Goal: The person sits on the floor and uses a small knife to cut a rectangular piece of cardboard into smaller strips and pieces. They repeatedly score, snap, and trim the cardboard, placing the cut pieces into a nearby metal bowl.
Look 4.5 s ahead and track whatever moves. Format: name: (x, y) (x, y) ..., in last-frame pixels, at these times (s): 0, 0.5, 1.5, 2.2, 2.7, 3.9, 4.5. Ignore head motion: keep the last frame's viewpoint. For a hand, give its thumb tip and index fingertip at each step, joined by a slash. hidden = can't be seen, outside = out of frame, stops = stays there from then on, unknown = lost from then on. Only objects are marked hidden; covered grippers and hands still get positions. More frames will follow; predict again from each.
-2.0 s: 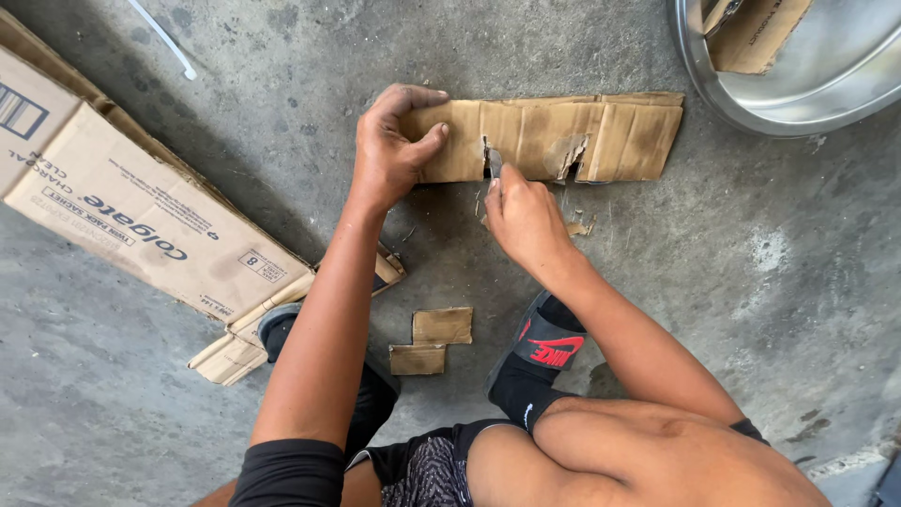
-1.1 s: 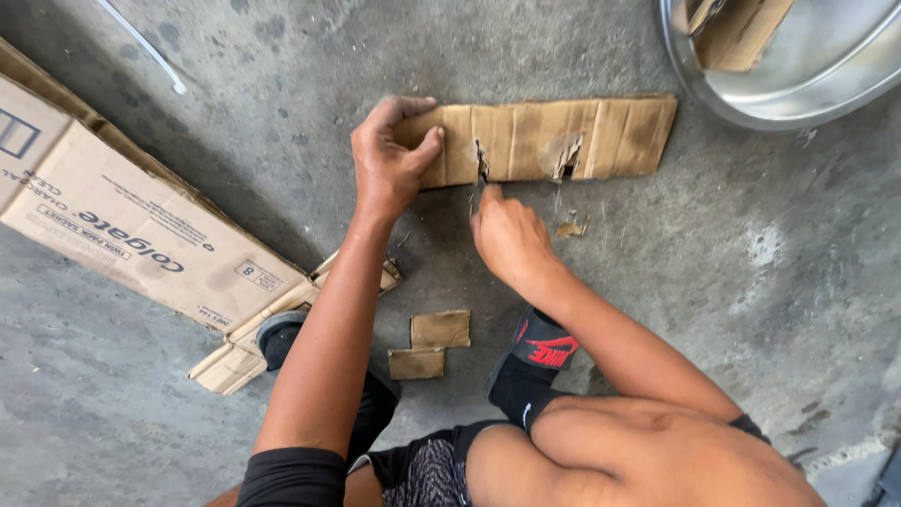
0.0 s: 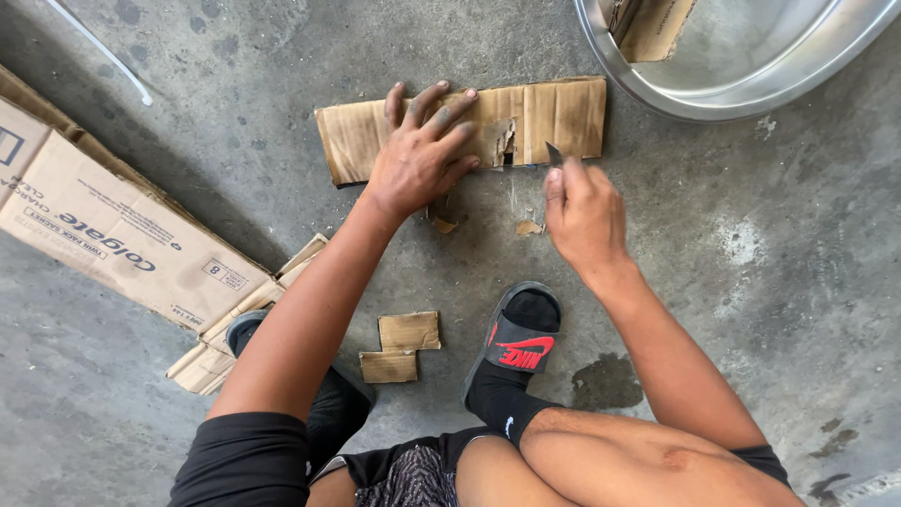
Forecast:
plain notched cardboard strip: (472, 130) (470, 128) (493, 104) (495, 100) (497, 103) (326, 17) (326, 17)
black-edged cardboard strip printed THIS SIDE UP: hidden hidden hidden hidden hidden (491, 107) (546, 205)
small knife blade: (555, 155) (519, 134) (557, 119) (547, 104) (547, 125) (558, 180) hidden
left hand: (477, 160)/(479, 123) (477, 156)/(496, 118) (503, 138)/(519, 80) (506, 140)/(525, 79) (508, 138)/(523, 79) (538, 122)/(509, 41) (545, 181)/(503, 192)
right hand: (551, 170)/(550, 173) (515, 146)/(515, 170) (547, 143)/(561, 156) (537, 125)/(557, 127) (538, 146)/(556, 149) (564, 190)/(564, 177) (571, 247)/(560, 212)

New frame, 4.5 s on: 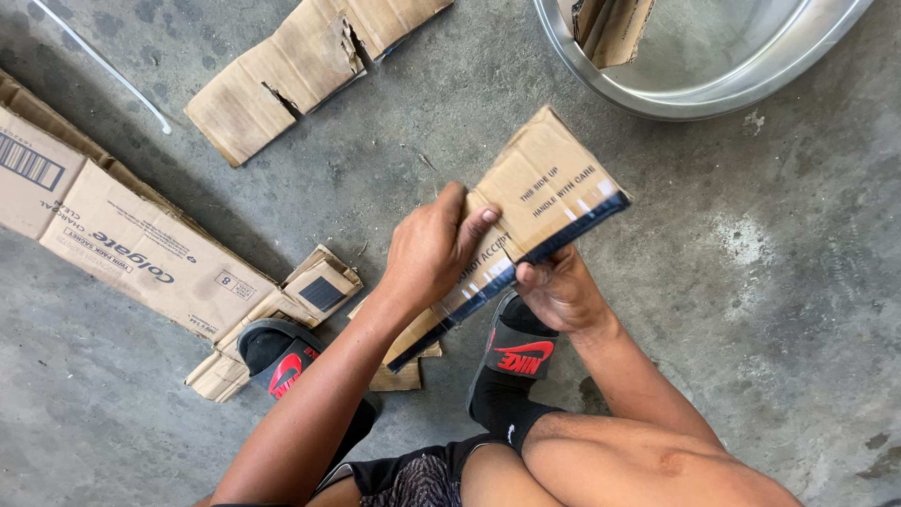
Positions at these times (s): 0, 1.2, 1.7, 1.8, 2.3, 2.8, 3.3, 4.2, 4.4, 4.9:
black-edged cardboard strip printed THIS SIDE UP: (500, 232) (387, 192) (446, 146) (453, 155) (519, 191) (450, 173) (452, 144) (589, 196) (472, 135) (571, 125)
small knife blade: hidden (512, 202) (521, 218) (523, 222) (521, 223) (519, 225) hidden hidden hidden hidden
left hand: (495, 210)/(461, 220) (365, 137)/(412, 168) (456, 184)/(453, 185) (463, 189)/(457, 189) (477, 201)/(501, 216) (450, 196)/(478, 209) (496, 236)/(488, 205) (515, 212)/(501, 202) (513, 212)/(499, 186) (524, 231)/(506, 202)
right hand: (525, 273)/(516, 238) (521, 233)/(512, 201) (516, 244)/(501, 237) (513, 256)/(493, 249) (514, 294)/(499, 276) (497, 298)/(491, 286) (499, 261)/(518, 243) (516, 236)/(518, 212) (528, 234)/(542, 204) (535, 215)/(551, 228)

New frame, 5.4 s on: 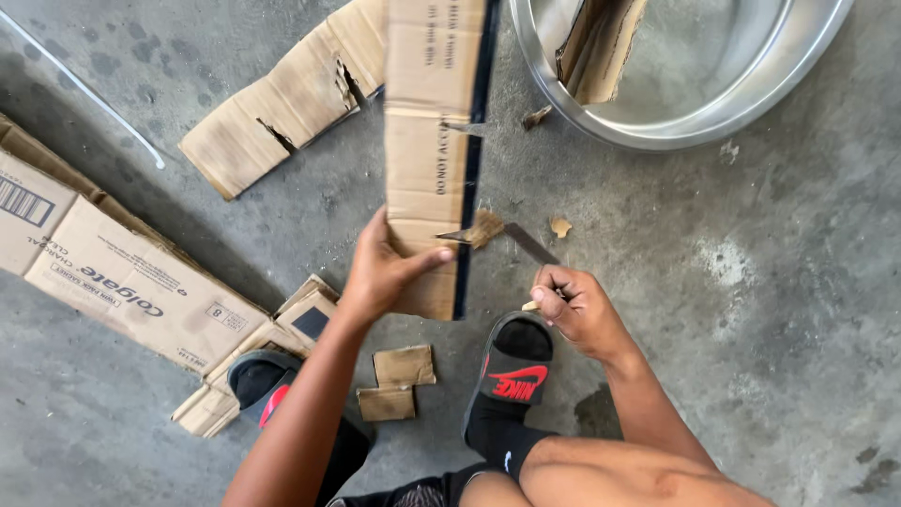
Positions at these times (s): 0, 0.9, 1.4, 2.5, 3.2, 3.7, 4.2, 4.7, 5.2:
black-edged cardboard strip printed THIS SIDE UP: (434, 148) (298, 113) stops
cardboard strip printed IF SEAL IS BROKEN: hidden hidden hidden (420, 226) (441, 175) (679, 139) (846, 148) (647, 148) (460, 257)
cardboard strip with recycling logo: hidden hidden hidden hidden hidden (559, 120) (758, 99) (525, 125) (417, 198)
small knife blade: (531, 245) (503, 240) (518, 252) stops
left hand: (444, 246)/(425, 207) (270, 141)/(214, 57) (421, 233)/(407, 200) (409, 209)/(390, 157) (345, 229)/(311, 135) (412, 219)/(436, 187) (515, 167)/(543, 161) (404, 352)/(414, 312) (419, 279)/(462, 193)
right hand: (525, 291)/(536, 301) (539, 243)/(545, 211) unknown

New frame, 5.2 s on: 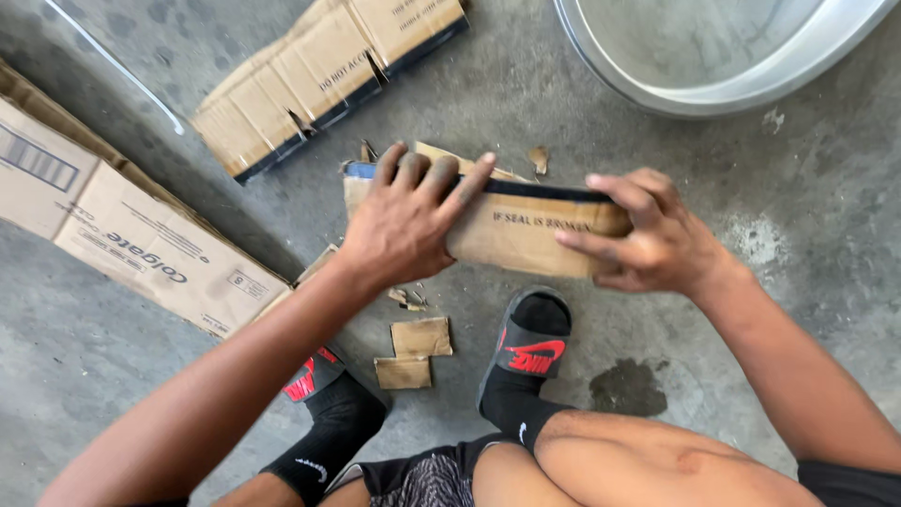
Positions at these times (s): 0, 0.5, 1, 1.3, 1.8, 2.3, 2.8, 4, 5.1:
cardboard strip printed IF SEAL IS BROKEN: (493, 223) (494, 237) (503, 170) (446, 158) (544, 225) (602, 204) (615, 203) (614, 201) (611, 211)
cardboard strip with recycling logo: (458, 158) (382, 156) (384, 146) (385, 140) (386, 133) stops
small knife blade: (564, 212) (564, 212) (564, 212) (555, 211) (687, 278) (712, 171) (617, 200) (596, 192) (584, 220)
left hand: (451, 245)/(499, 156) (460, 275)/(477, 153) (436, 216)/(461, 119) (367, 220)/(363, 122) (459, 264)/(484, 175) (526, 228)/(560, 153) (532, 237)/(568, 205) (548, 232)/(576, 196) (548, 227)/(573, 200)
right hand: (591, 266)/(558, 238) (557, 239)/(532, 247) (598, 205)/(572, 166) (542, 237)/(561, 204) (670, 294)/(675, 291) (685, 184)/(676, 177) (602, 226)/(599, 231) (574, 233)/(592, 229) (564, 256)/(576, 256)

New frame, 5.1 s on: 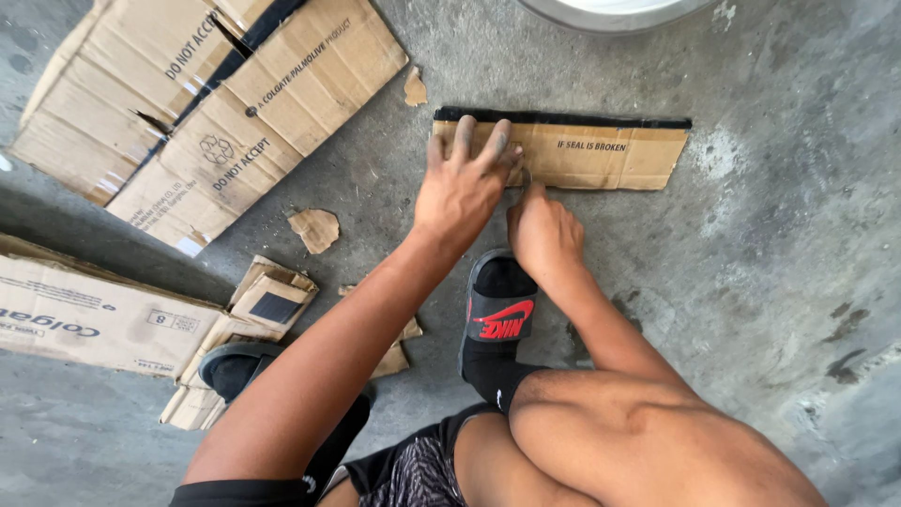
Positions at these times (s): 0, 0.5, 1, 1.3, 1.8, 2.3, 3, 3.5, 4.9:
cardboard strip printed IF SEAL IS BROKEN: (559, 151) (563, 124) (566, 118) (566, 118) (566, 113) (563, 121) (565, 121) (572, 104) (589, 176)
small knife blade: (527, 179) (540, 146) (534, 143) (534, 141) (546, 140) (538, 138) (536, 134) (541, 195) hidden
left hand: (495, 182)/(517, 146) (480, 174)/(518, 137) (486, 171)/(519, 134) (487, 172)/(518, 134) (483, 168)/(520, 129) (485, 162)/(519, 130) (486, 161)/(518, 129) (486, 165)/(518, 121) (504, 224)/(469, 234)
right hand: (518, 208)/(531, 205) (536, 173)/(548, 174) (529, 172)/(544, 169) (528, 176)/(543, 172) (544, 168)/(556, 169) (543, 162)/(556, 161) (534, 167)/(552, 147) (543, 218)/(554, 217) (535, 270)/(531, 234)

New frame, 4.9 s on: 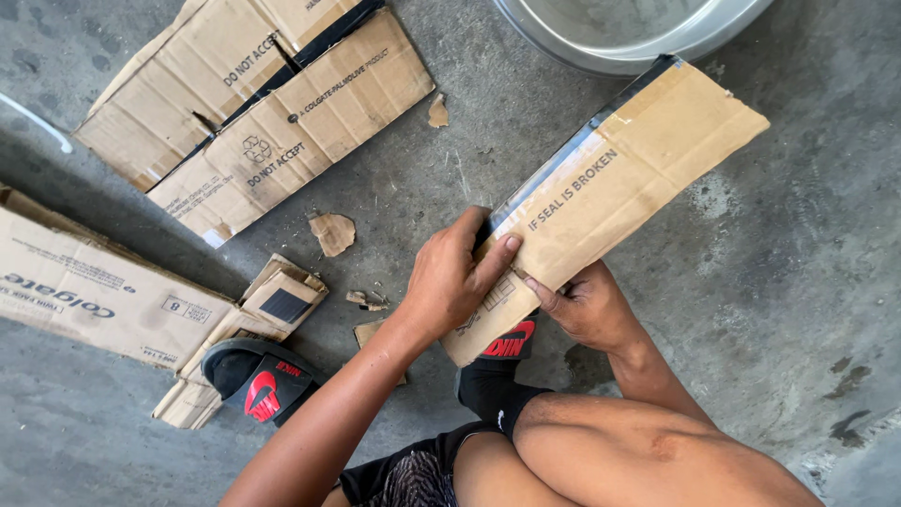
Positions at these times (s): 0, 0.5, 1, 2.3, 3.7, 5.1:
cardboard strip printed IF SEAL IS BROKEN: (591, 204) (565, 192) (483, 218) (436, 186) stops
small knife blade: hidden hidden (546, 233) hidden hidden (506, 187)
left hand: (512, 240)/(479, 250) (486, 225)/(477, 255) (422, 226)/(395, 242) (493, 157)/(490, 124) (491, 153)/(488, 131) (491, 146)/(486, 130)
right hand: (537, 290)/(535, 257) (503, 288)/(489, 272) (556, 278)/(552, 268) (547, 231)/(556, 216) (497, 191)/(505, 192) (502, 184)/(509, 180)

